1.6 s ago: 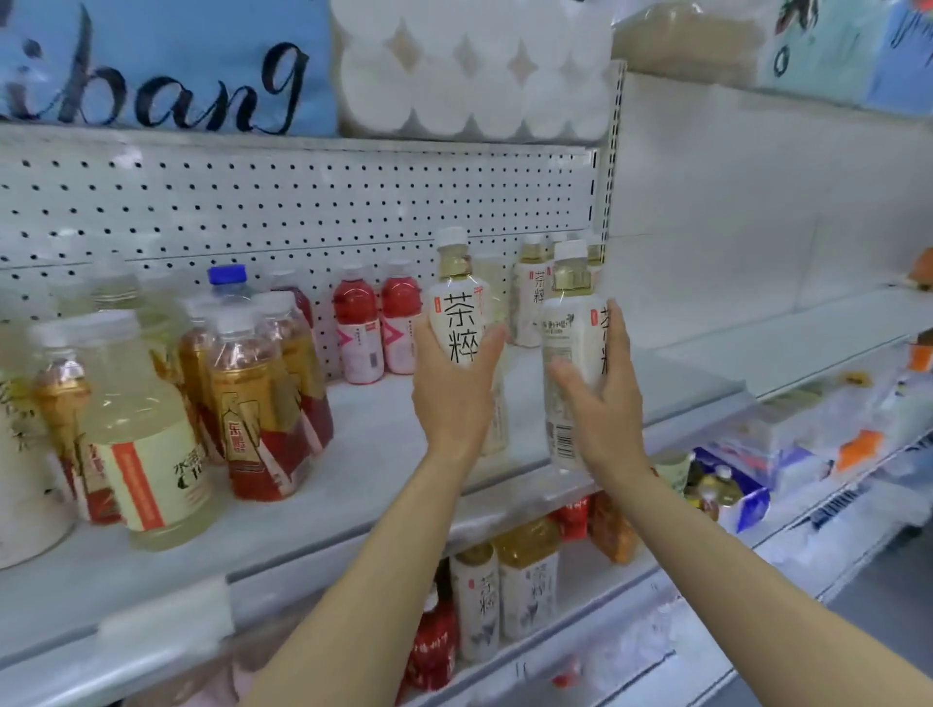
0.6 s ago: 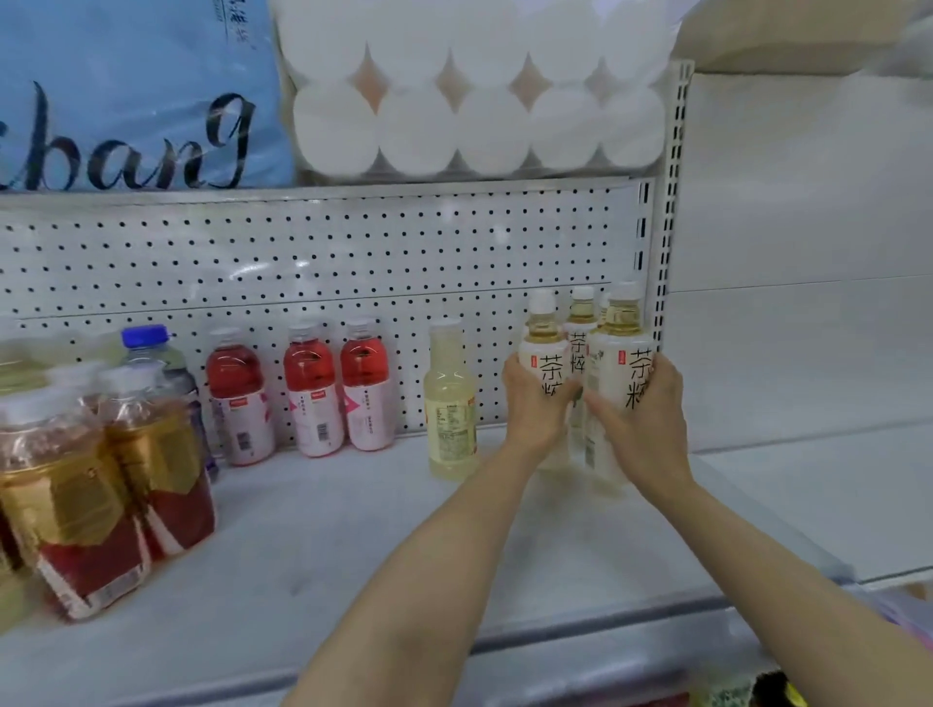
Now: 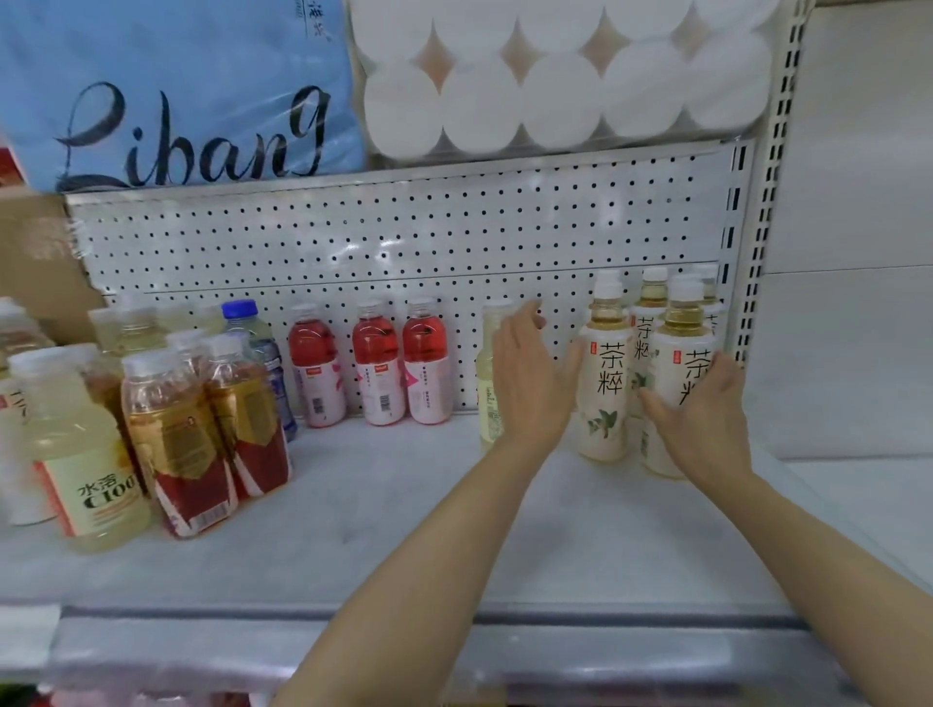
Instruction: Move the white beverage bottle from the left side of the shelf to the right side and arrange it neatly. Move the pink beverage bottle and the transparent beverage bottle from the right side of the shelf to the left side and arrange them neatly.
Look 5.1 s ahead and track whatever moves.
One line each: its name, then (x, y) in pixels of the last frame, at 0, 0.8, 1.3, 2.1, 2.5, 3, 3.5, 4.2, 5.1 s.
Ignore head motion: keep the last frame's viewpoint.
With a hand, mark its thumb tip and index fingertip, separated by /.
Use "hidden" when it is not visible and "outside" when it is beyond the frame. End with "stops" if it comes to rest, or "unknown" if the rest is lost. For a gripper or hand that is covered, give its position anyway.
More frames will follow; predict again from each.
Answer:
pale yellow C100 bottle: (493, 376) (455, 363) (299, 412) (229, 432) outside outside outside outside outside
pink drink bottle: (427, 363) (427, 363) (427, 363) (388, 389) (203, 495) outside outside outside outside
left hand: (577, 337)/(529, 305) (490, 338)/(447, 327) (329, 367)/(294, 363) (276, 413)/(236, 392) (46, 550)/(25, 508) outside outside outside outside
right hand: (638, 389)/(702, 355) (579, 382)/(620, 319) (407, 380)/(462, 332) (358, 374)/(410, 337) (164, 482)/(247, 412) outside outside outside outside

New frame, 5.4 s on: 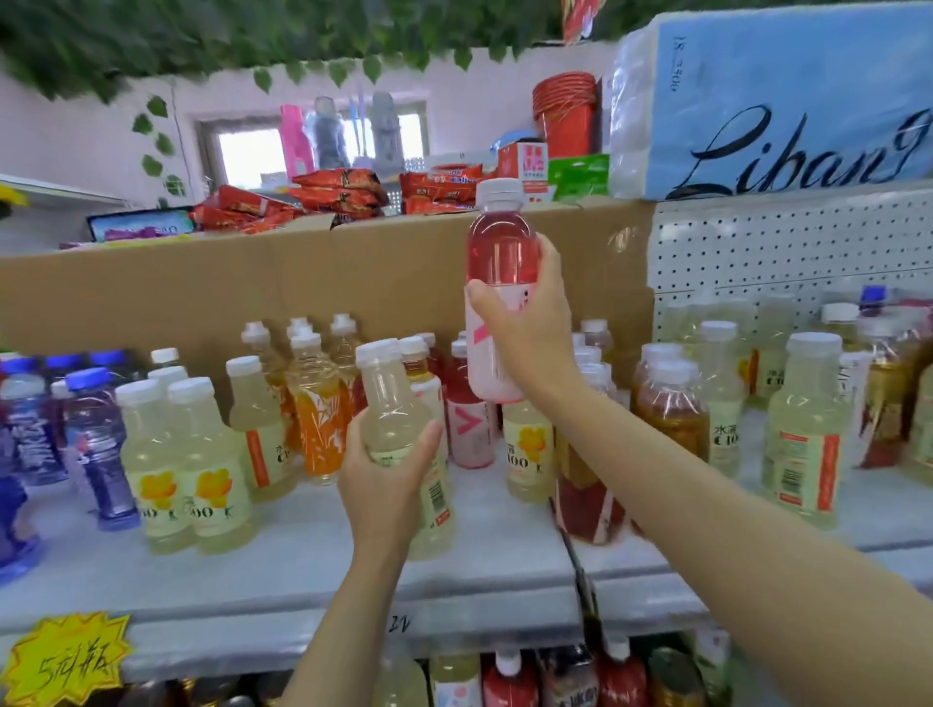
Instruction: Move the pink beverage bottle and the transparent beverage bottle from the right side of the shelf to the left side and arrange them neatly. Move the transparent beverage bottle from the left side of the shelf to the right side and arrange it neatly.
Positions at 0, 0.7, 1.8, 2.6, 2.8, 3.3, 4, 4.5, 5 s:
pale yellow C100 bottle: (404, 449) (331, 455) (321, 467) (398, 460) (410, 460) (455, 533) (549, 527) (865, 478) outside
pink drink bottle: (501, 292) (465, 388) (465, 418) stops
pale yellow C100 bottle: (210, 465) (210, 465) (210, 465) (210, 465) (210, 465) (210, 465) (255, 418) (625, 419) (845, 442)
left hand: (438, 426)/(398, 406) (371, 431)/(332, 408) (366, 439)/(317, 417) (429, 429)/(392, 407) (434, 435)/(423, 406) (268, 423)/(227, 430) (295, 412)/(225, 394) (654, 413)/(582, 385) (902, 434)/(808, 404)
right hand: (470, 282)/(521, 233) (437, 382)/(474, 344) (448, 414)/(497, 367) (458, 434)/(461, 402) (439, 452)/(451, 407) (426, 542)/(469, 463) (512, 537)/(560, 466) (797, 495)/(851, 413) outside

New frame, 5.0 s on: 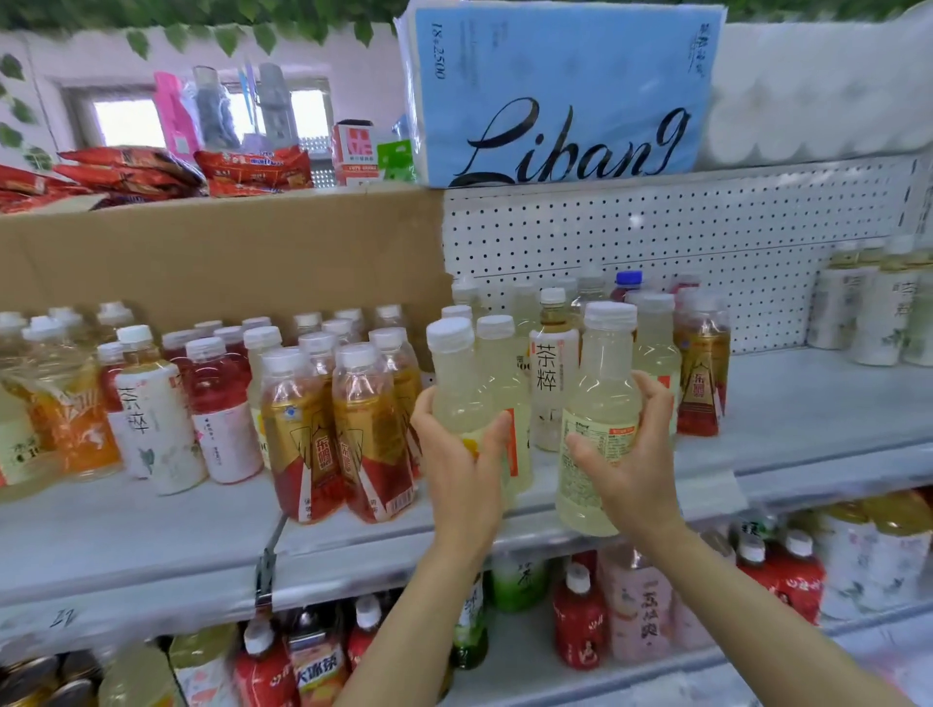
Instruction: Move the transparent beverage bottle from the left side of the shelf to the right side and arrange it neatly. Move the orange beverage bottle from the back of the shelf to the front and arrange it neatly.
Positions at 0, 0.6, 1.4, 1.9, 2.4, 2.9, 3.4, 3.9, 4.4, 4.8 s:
pale yellow C100 bottle: (601, 420) (575, 386) (558, 399) (559, 402) (563, 402) (563, 402) (563, 402) (563, 402) (563, 402) hidden
orange sports drink bottle: hidden hidden hidden hidden (445, 255) (430, 222) (367, 120) (288, 177) (187, 363) outside
orange sports drink bottle: (590, 296) (590, 296) (590, 296) (590, 296) (585, 274) (580, 250) (574, 224) (506, 143) (335, 313) outside
left hand: (515, 406)/(449, 381) (491, 411)/(432, 377) (458, 282)/(402, 239) (476, 326)/(466, 334) (465, 227)/(448, 220) (444, 186)/(427, 184) (370, 61)/(335, 65) (279, 80)/(275, 89) (204, 254)/(186, 267) outside
right hand: (565, 435)/(614, 376) (546, 395)/(591, 345) (530, 414)/(578, 351) (531, 415)/(580, 353) (554, 255)/(577, 227) (578, 286)/(597, 265) (573, 170)/(590, 160) (520, 15)/(529, 37) (345, 151)/(369, 161) (81, 209)/(120, 203)

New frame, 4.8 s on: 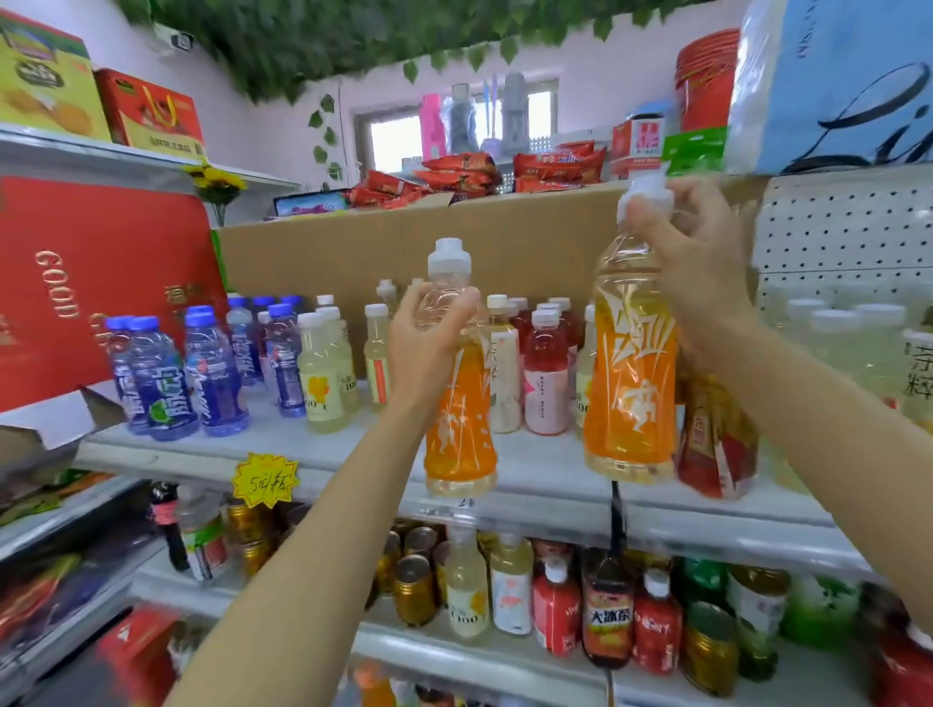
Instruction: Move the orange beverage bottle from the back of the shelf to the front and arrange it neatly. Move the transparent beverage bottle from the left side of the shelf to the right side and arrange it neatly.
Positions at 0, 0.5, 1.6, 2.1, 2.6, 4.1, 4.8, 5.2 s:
orange sports drink bottle: (456, 372) (357, 406) (362, 365) (382, 372) stops
orange sports drink bottle: (636, 328) (493, 370) (419, 356) (429, 368) (421, 367) (415, 358) stops
pale yellow C100 bottle: (321, 373) (321, 373) (321, 373) (323, 373) (273, 339) (350, 380) (444, 391) (650, 451)
pale yellow C100 bottle: (380, 357) (380, 357) (380, 357) (380, 357) (380, 357) (350, 290) (371, 357) (537, 420)
left hand: (477, 289)/(461, 287) (376, 341)/(359, 332) (370, 332)/(353, 314) (349, 372)/(317, 369) (286, 324)/(288, 324) (362, 290)/(348, 274) (379, 336)/(381, 326) (548, 392)/(546, 368)
right hand: (629, 195)/(641, 191) (468, 264)/(479, 255) (396, 289)/(421, 281) (406, 300)/(429, 290) (405, 303)/(432, 285) (352, 376)/(375, 348) (445, 383)/(467, 367) (652, 440)/(672, 410)

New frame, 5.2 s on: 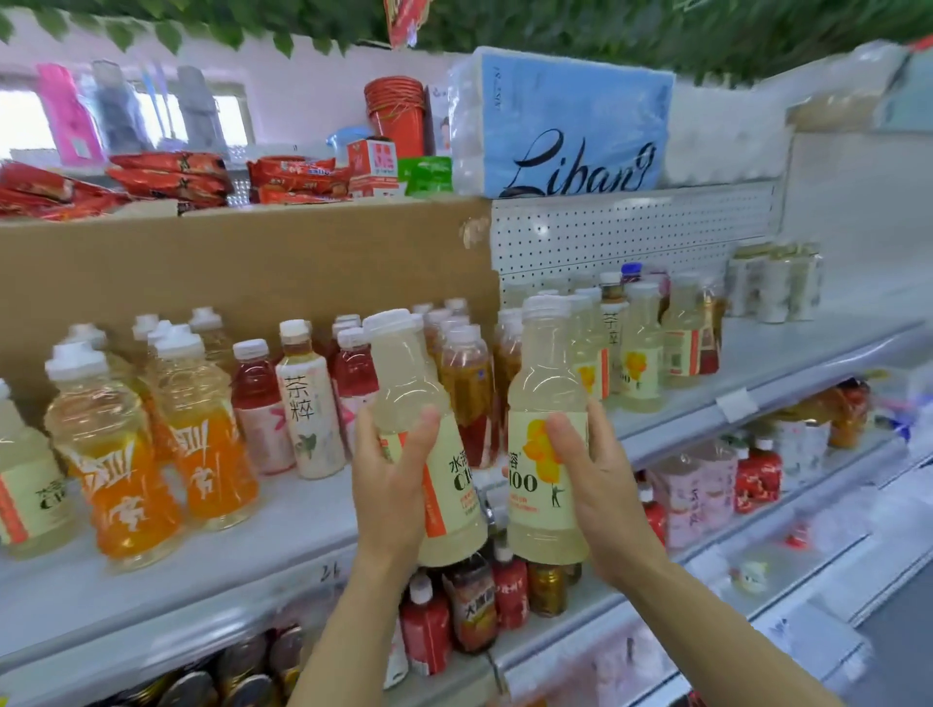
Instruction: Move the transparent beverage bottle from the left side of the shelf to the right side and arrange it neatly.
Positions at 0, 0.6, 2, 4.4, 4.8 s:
pale yellow C100 bottle: (548, 430) (693, 394) (752, 323) (731, 287) (734, 201)
pale yellow C100 bottle: (427, 440) (572, 402) (637, 335) (656, 249) (656, 249)
white-label tea bottle with pink blossoms: (612, 321) (612, 321) (612, 321) (612, 297) (596, 217)
left hand: (440, 407)/(418, 385) (592, 386)/(534, 362) (633, 324)/(585, 317) (620, 303)/(602, 297) (601, 183)/(581, 175)
right hand: (551, 420)/(543, 391) (685, 383)/(686, 369) (736, 329)/(723, 307) (724, 291)/(713, 275) (710, 206)/(706, 197)

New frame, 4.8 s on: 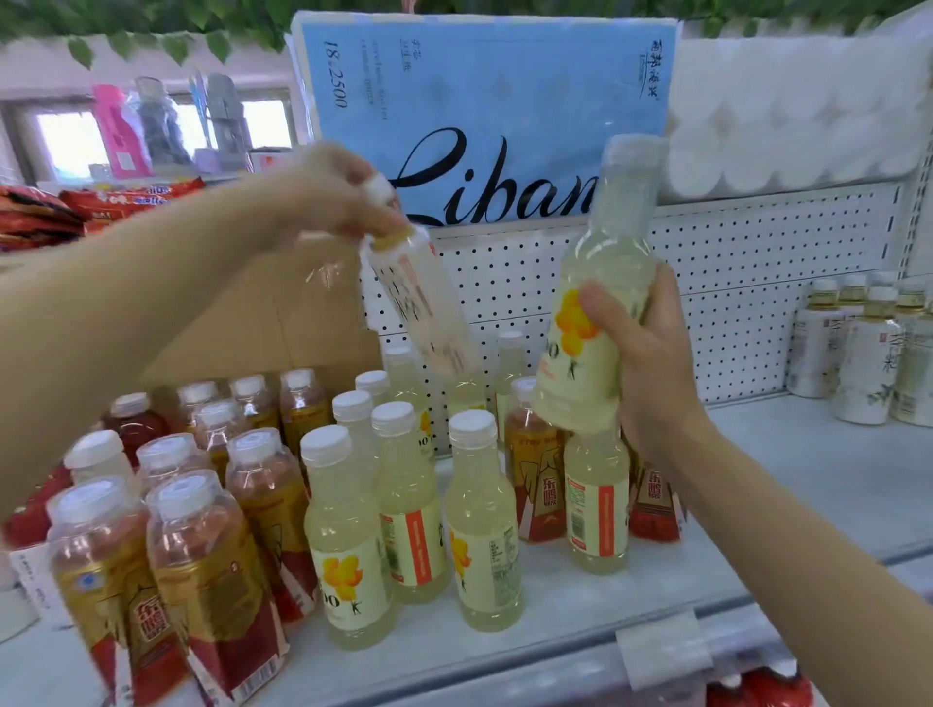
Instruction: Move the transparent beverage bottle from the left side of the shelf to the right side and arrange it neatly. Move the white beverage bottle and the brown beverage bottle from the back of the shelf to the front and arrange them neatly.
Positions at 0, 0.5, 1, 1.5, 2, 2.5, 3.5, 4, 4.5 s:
pale yellow C100 bottle: (599, 289) (443, 367) (435, 433) (451, 424) (451, 424) (451, 424) (451, 424) hidden hidden
white-label tea bottle with pink blossoms: (420, 284) (341, 285) (218, 286) (292, 360) (375, 580) outside outside outside outside
brown and gold drink bottle: (656, 496) (656, 496) (656, 496) (656, 496) (656, 496) (656, 496) (702, 491) (705, 487) outside
right hand: (580, 286)/(600, 259) (423, 372)/(431, 348) (424, 452)/(442, 429) (478, 311)/(485, 282) (563, 494)/(621, 442) (564, 510)/(627, 464) (644, 463)/(700, 422) (631, 473)/(687, 423) (704, 556)/(767, 485)

